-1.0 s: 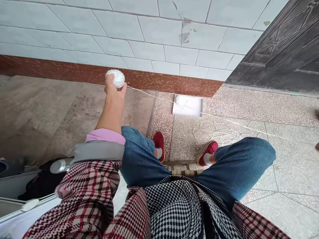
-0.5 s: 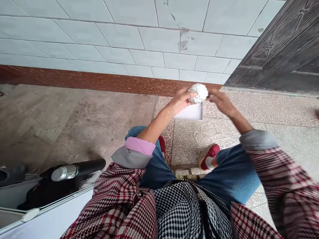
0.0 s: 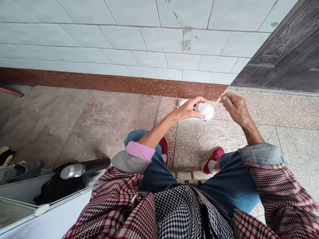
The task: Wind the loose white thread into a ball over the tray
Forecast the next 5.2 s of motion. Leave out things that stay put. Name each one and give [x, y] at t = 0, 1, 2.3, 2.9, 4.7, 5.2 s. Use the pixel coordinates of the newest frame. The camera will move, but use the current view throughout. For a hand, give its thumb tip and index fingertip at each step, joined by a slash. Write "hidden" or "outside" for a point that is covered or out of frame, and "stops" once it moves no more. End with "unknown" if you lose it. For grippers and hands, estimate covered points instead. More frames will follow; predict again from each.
white thread ball: [206, 111] [199, 109] [180, 89] [197, 105] [171, 80] [193, 100]
left hand: [201, 117]/[205, 104] [197, 116]/[199, 104] [180, 92]/[177, 83] [197, 113]/[194, 101] [169, 77]/[168, 74] [195, 105]/[188, 94]
right hand: [216, 99]/[216, 108] [210, 105]/[211, 112] [274, 111]/[282, 113] [207, 110]/[208, 117] unknown

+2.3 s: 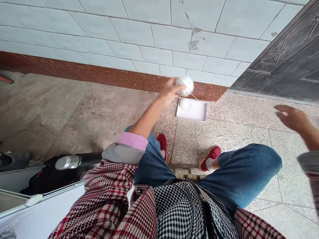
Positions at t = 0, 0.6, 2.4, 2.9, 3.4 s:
white thread ball: [185, 86] [199, 103] [177, 76] [197, 97] [203, 103]
left hand: [186, 88]/[183, 80] [199, 110]/[197, 98] [176, 72]/[174, 70] [199, 102]/[193, 91] [204, 107]/[204, 96]
right hand: [271, 111]/[278, 113] [211, 106]/[210, 114] unknown

